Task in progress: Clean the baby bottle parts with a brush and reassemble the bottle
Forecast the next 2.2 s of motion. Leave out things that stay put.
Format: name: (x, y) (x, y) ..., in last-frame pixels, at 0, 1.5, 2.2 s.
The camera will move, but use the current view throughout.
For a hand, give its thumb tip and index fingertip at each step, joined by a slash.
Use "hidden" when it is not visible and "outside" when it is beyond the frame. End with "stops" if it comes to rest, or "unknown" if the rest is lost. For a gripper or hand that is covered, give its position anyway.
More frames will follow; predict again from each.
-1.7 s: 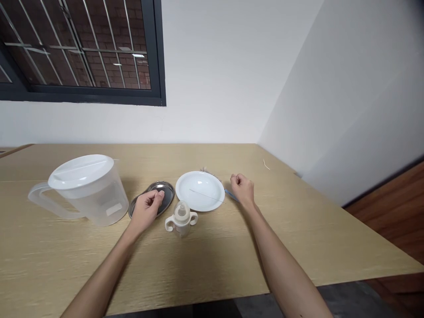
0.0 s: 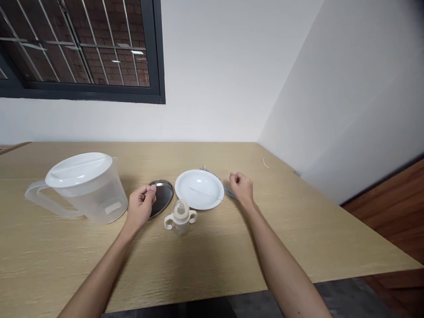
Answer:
left hand: (154, 186)/(150, 202) (174, 207)/(176, 202) (166, 196)/(173, 201)
right hand: (232, 174)/(236, 184) (215, 185)/(214, 192) (201, 193)/(198, 194)

